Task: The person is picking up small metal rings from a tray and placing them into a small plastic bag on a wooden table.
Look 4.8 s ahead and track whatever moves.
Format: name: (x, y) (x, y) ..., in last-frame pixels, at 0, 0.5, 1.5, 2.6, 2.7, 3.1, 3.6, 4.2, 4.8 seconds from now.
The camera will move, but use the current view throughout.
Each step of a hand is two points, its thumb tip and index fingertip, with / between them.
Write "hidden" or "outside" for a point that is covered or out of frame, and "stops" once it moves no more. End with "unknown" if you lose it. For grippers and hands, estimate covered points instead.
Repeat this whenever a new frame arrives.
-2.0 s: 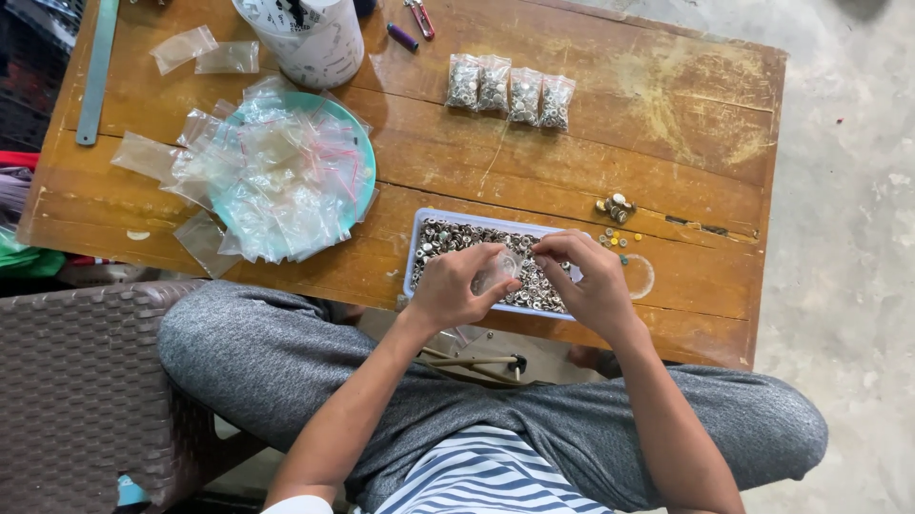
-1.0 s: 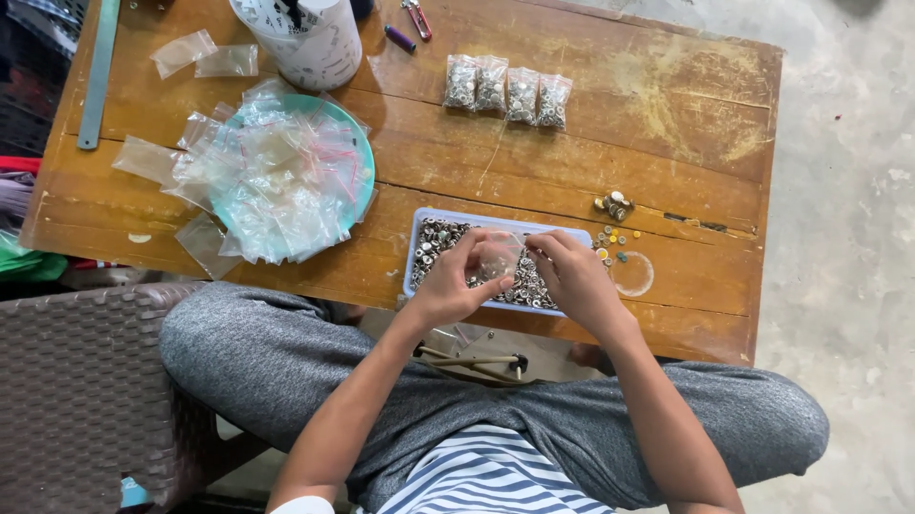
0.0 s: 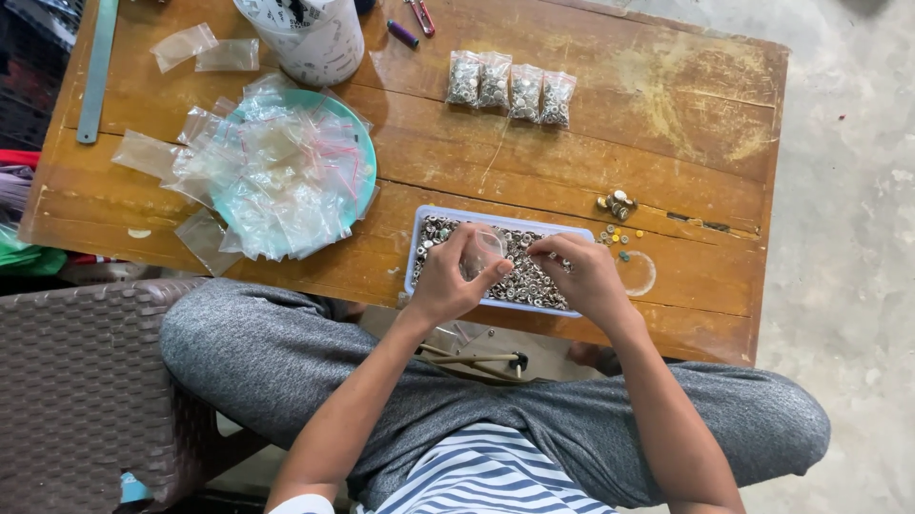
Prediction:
small clear plastic bag with metal rings: (483, 256) (503, 265) (497, 251) (489, 263) (494, 268) (497, 272) (499, 274) (496, 272) (511, 266)
left hand: (510, 267)/(493, 241) (526, 280)/(510, 247) (516, 274)/(508, 236) (520, 284)/(509, 243) (516, 279)/(512, 252) (518, 271)/(519, 257) (511, 271)/(514, 259) (520, 277)/(509, 255) (518, 288)/(519, 250)
right hand: (537, 260)/(529, 253) (531, 258)/(526, 253) (515, 268)/(516, 249) (523, 268)/(523, 254) (523, 267)/(523, 254) (519, 259)/(517, 256) (526, 250)/(517, 252) (513, 270)/(516, 262) (540, 257)/(536, 252)

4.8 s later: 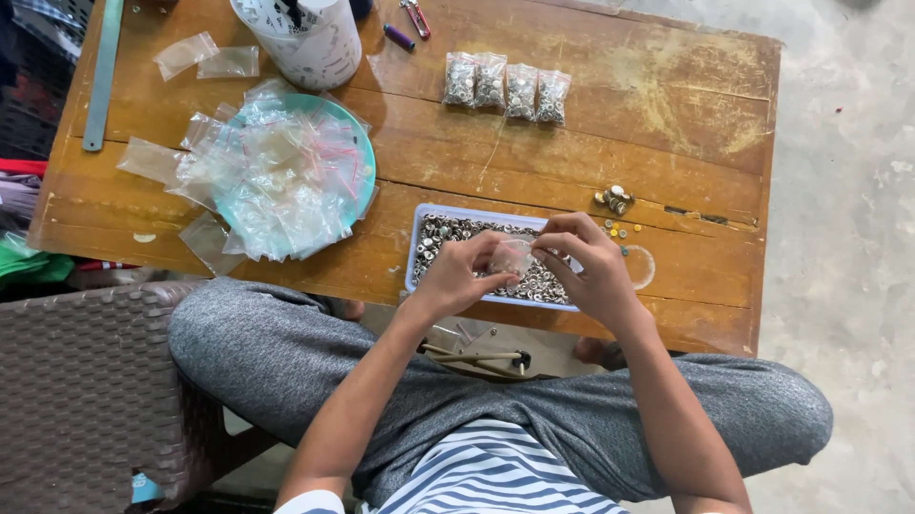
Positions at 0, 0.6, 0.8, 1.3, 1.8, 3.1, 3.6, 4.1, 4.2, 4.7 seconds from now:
small clear plastic bag with metal rings: (509, 260) (481, 240) (478, 249) (475, 253) (483, 251) (489, 254) stops
left hand: (517, 282)/(518, 244) (500, 255)/(490, 207) (513, 265)/(497, 230) (508, 257)/(503, 234) (514, 262)/(505, 228) stops
right hand: (538, 250)/(533, 244) (486, 283)/(489, 255) (509, 280)/(500, 268) (536, 268)/(528, 243) (514, 288)/(502, 250) (523, 266)/(514, 255) (523, 267)/(511, 257) (519, 267)/(513, 260) (522, 268)/(515, 264) (529, 251)/(520, 237)

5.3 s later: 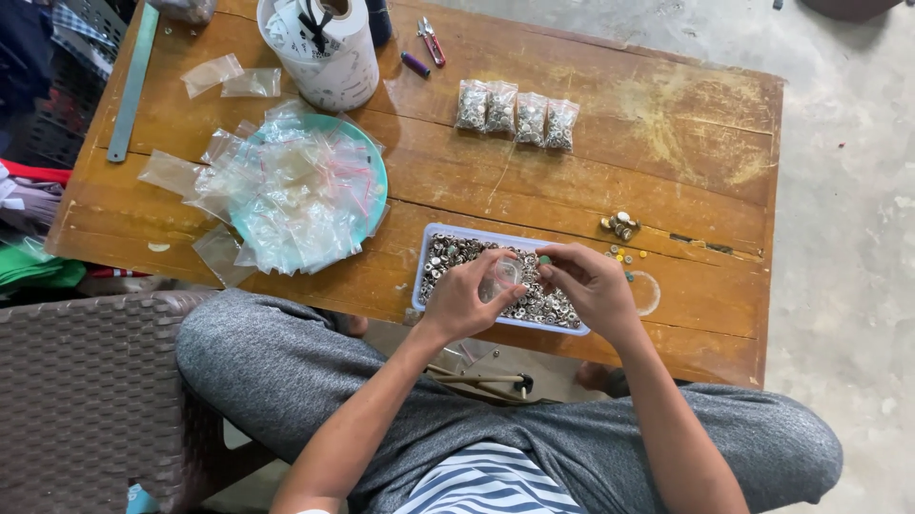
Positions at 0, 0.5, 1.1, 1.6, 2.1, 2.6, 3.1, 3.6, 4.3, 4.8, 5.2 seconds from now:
left hand: (526, 293)/(518, 261) (525, 300)/(520, 269) (526, 303)/(527, 264) (518, 295)/(514, 267) (514, 285)/(498, 272) (528, 297)/(521, 266) (523, 279)/(515, 269) stops
right hand: (544, 271)/(541, 253) (535, 279)/(526, 265) (539, 278)/(532, 266) (529, 296)/(526, 280) (536, 288)/(533, 281) (537, 279)/(534, 268) (532, 294)/(527, 279) (540, 276)/(535, 267) (540, 271)/(535, 265) (533, 292)/(530, 286) (541, 275)/(536, 267)

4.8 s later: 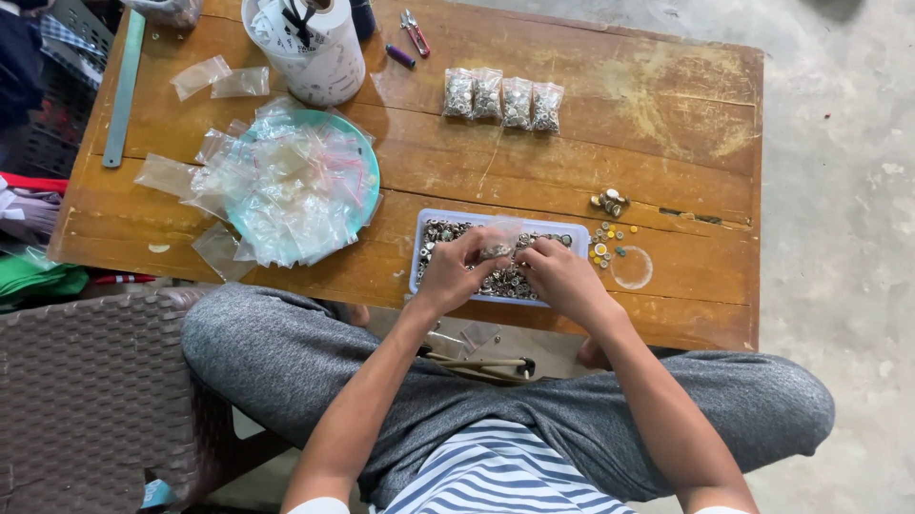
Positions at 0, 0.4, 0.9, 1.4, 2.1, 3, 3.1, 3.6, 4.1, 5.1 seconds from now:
small clear plastic bag with metal rings: (497, 244) (495, 257) (498, 265) (484, 259) (491, 266) (480, 249) (477, 247) (474, 245) (484, 252) (479, 254)
left hand: (508, 264)/(504, 239) (522, 275)/(503, 242) (519, 278)/(507, 264) (514, 267)/(497, 257) (513, 275)/(494, 261) (504, 255)/(490, 242) (499, 252)/(484, 236) (495, 250)/(480, 231) (507, 254)/(494, 236) (504, 257)/(491, 241)
right hand: (527, 271)/(524, 264) (533, 251)/(528, 243) (526, 261)/(526, 249) (515, 276)/(511, 269) (521, 266)/(516, 254) (503, 269)/(505, 245) (493, 279)/(498, 242) (496, 270)/(488, 259) (495, 264)/(507, 254) (483, 282)/(488, 265)

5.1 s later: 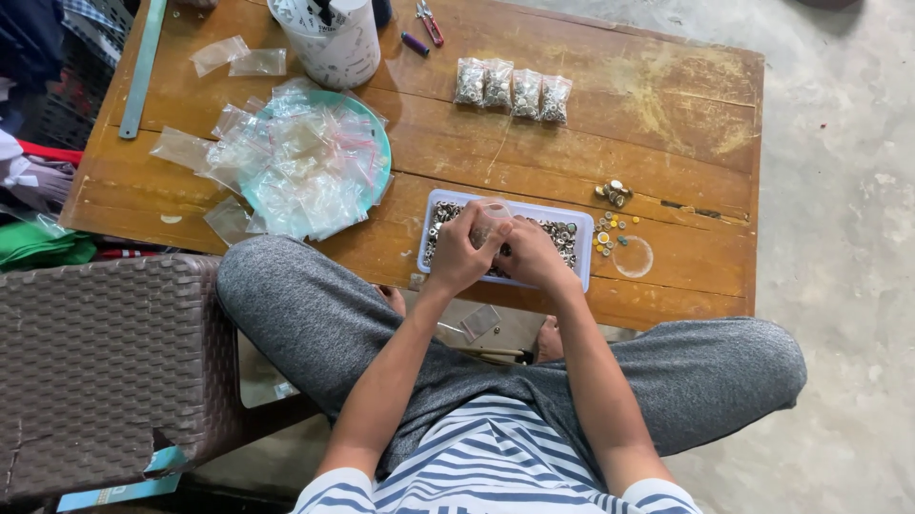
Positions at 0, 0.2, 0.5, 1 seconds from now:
right hand: (490, 259)/(495, 242) (490, 253)/(501, 241) (494, 250)/(506, 236) (505, 230)/(516, 231)

